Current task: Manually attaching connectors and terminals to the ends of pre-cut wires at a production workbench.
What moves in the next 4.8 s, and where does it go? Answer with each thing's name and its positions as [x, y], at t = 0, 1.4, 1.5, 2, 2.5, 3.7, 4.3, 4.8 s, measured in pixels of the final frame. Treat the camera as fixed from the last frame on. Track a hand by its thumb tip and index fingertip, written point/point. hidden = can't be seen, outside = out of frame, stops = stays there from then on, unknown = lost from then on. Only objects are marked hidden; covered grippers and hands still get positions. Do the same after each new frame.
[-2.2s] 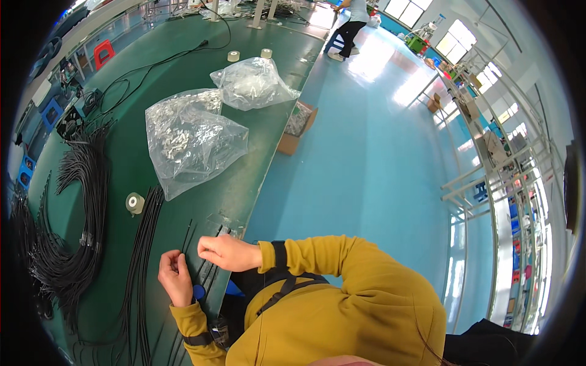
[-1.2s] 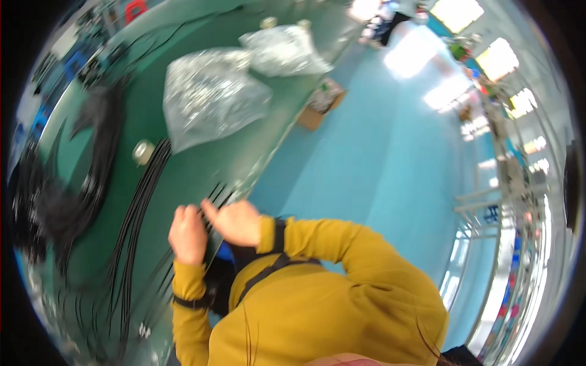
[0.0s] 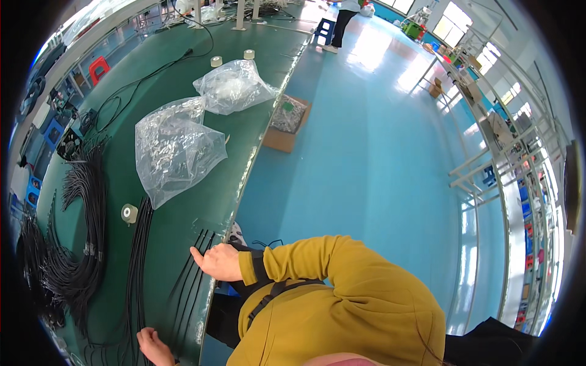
black pre-cut wire: hidden hidden hidden hidden [158, 252] [158, 309] [155, 314] [162, 322]
left hand: [152, 334]/[151, 333] [147, 327]/[142, 320] [152, 332]/[147, 325] [148, 267]/[141, 264] [146, 271]/[145, 264] [186, 239]/[183, 237] [186, 236]/[184, 237] [187, 233]/[179, 226]
right hand: [211, 264]/[195, 247] [216, 249]/[199, 238] [215, 251]/[198, 240] [215, 254]/[198, 242] [217, 255]/[199, 241] [191, 204]/[191, 207] [190, 209]/[196, 211] [184, 208]/[189, 224]

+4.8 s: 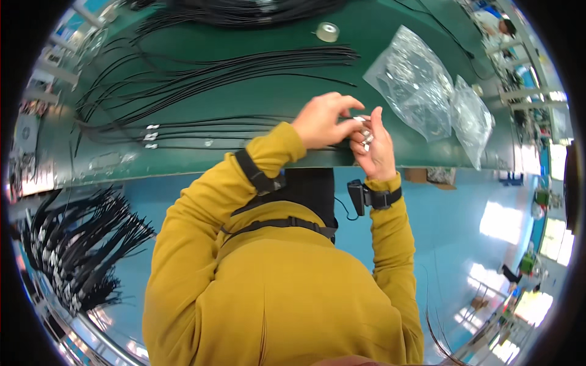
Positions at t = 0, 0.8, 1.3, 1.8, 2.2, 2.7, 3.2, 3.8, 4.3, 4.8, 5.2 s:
black pre-cut wire: [229, 116] [255, 114] [251, 114] [247, 110] [254, 103] [218, 118] [196, 124] hidden hidden hidden hidden
black pre-cut wire: [238, 79] [238, 79] [238, 79] [238, 79] [238, 79] [238, 79] [237, 80] [240, 95] [244, 95] stops
handful of small metal connectors: [366, 139] hidden hidden hidden hidden hidden [380, 134] [373, 130] stops
left hand: [353, 121]/[356, 110] [346, 121]/[344, 118] [348, 128]/[349, 124] [349, 117]/[348, 113] [229, 105]/[227, 102] [155, 126]/[154, 126] [321, 83]/[319, 78] [343, 107]/[339, 104] [343, 113]/[341, 108] [344, 116]/[347, 110] [354, 113]/[356, 109]
right hand: [375, 111]/[360, 120] [378, 117]/[372, 126] [357, 117]/[357, 127] [368, 111]/[364, 118] [368, 113]/[367, 121] [363, 127]/[367, 133] [376, 118]/[369, 117] [370, 109]/[364, 107] [369, 108]/[364, 107] [358, 104]/[352, 104] [374, 105]/[368, 103]

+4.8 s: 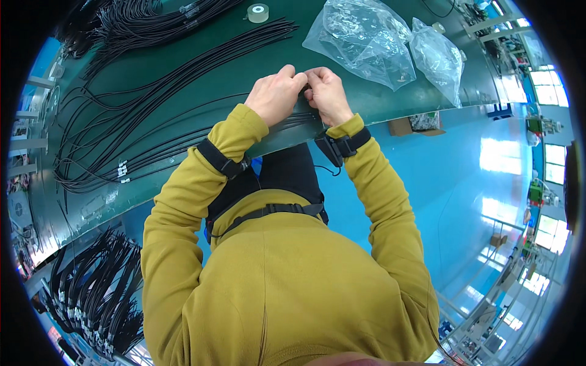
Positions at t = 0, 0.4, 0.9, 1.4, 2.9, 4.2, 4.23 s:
black pre-cut wire: [192, 108] [193, 108] [190, 108] [187, 111] [197, 128] hidden hidden
black pre-cut wire: hidden hidden hidden hidden [136, 122] [191, 111] [191, 111]
handful of small metal connectors: [329, 93] [328, 92] [315, 84] [323, 96] [354, 102] [331, 94] [331, 95]
left hand: [296, 90]/[297, 83] [304, 84]/[305, 79] [299, 86]/[300, 81] [300, 82]/[299, 77] [173, 95]/[172, 89] [293, 79]/[293, 75] [293, 79]/[293, 76]
right hand: [308, 73]/[302, 75] [326, 69]/[319, 69] [319, 74]/[312, 75] [315, 72]/[309, 79] [342, 86]/[335, 80] [323, 74]/[313, 73] [323, 74]/[313, 73]

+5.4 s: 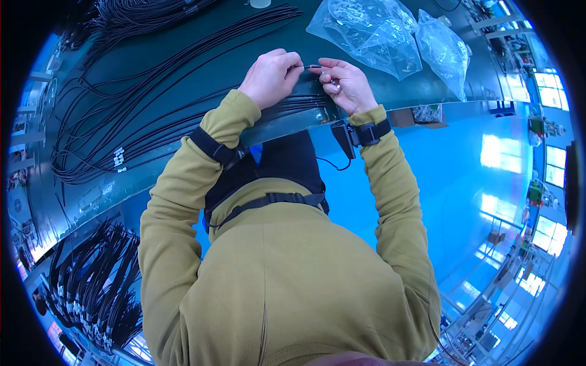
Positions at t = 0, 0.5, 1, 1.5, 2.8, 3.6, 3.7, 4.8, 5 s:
black pre-cut wire: [192, 102] [192, 102] [192, 102] [191, 105] [177, 121] hidden hidden hidden hidden
black pre-cut wire: [212, 59] [212, 59] [212, 59] [212, 59] [212, 59] [180, 101] stops
handful of small metal connectors: [335, 83] [335, 80] [337, 83] [307, 67] hidden [339, 86] [337, 86] [317, 77] [313, 76]
left hand: [299, 70]/[297, 67] [297, 66]/[295, 64] [297, 65]/[295, 63] [302, 69]/[303, 65] [122, 136]/[121, 134] [287, 65]/[286, 62] [288, 69]/[288, 66] [290, 70]/[291, 67] [291, 66]/[291, 62]
right hand: [326, 65]/[321, 59] [331, 56]/[322, 59] [325, 62]/[316, 57] [312, 66]/[308, 60] [339, 85]/[336, 87] [330, 58]/[323, 59] [328, 57]/[324, 60] [302, 63]/[304, 67] [312, 54]/[300, 64]

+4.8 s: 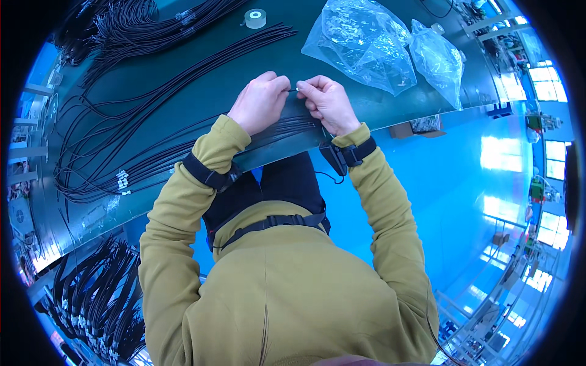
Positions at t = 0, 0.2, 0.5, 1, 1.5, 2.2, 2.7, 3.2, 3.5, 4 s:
black pre-cut wire: [188, 126] [185, 128] [187, 126] [187, 127] [188, 127] [181, 133] [145, 142] [172, 139] [160, 151] [171, 143]
handful of small metal connectors: [313, 98] [309, 97] [323, 106] hidden hidden hidden hidden hidden hidden hidden
left hand: [287, 92]/[287, 89] [288, 88]/[288, 84] [286, 94]/[285, 92] [291, 102]/[296, 96] [286, 104]/[291, 99] [297, 91]/[294, 86] [219, 102]/[216, 101] [129, 158]/[128, 155] [127, 166]/[125, 165] [127, 166]/[125, 164]
right hand: [298, 84]/[300, 88] [308, 75]/[297, 85] [315, 82]/[307, 77] [310, 81]/[303, 77] [301, 80]/[298, 78] [306, 81]/[304, 87] [329, 81]/[330, 88] [327, 96]/[330, 98] [332, 111]/[338, 113] [330, 112]/[338, 114]

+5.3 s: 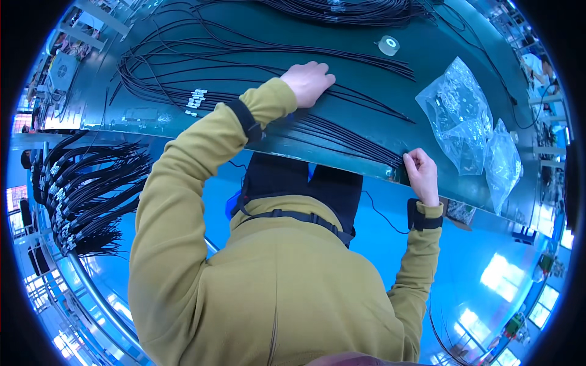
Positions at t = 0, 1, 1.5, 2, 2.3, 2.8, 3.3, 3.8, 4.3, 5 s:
black pre-cut wire: [233, 80] [300, 89] [302, 99] [307, 106] [306, 107] [309, 108] [310, 107] [300, 99] [280, 95] [282, 100]
pair of black wires: [252, 66] [329, 78] stops
left hand: [313, 88]/[320, 81] [393, 116]/[393, 112] [401, 133]/[398, 126] [401, 141]/[398, 137] [399, 139]/[397, 136] [405, 141]/[407, 133] [406, 140]/[411, 132] [387, 129]/[388, 123] [221, 84]/[221, 79] [210, 81]/[210, 79]
right hand: [405, 155]/[409, 160] [424, 139]/[420, 135] [415, 133]/[410, 134] [450, 138]/[431, 129] [451, 138]/[434, 128] [443, 133]/[421, 122] [411, 132]/[405, 139] [414, 135]/[411, 140] [406, 143]/[410, 148] [410, 151]/[409, 149]

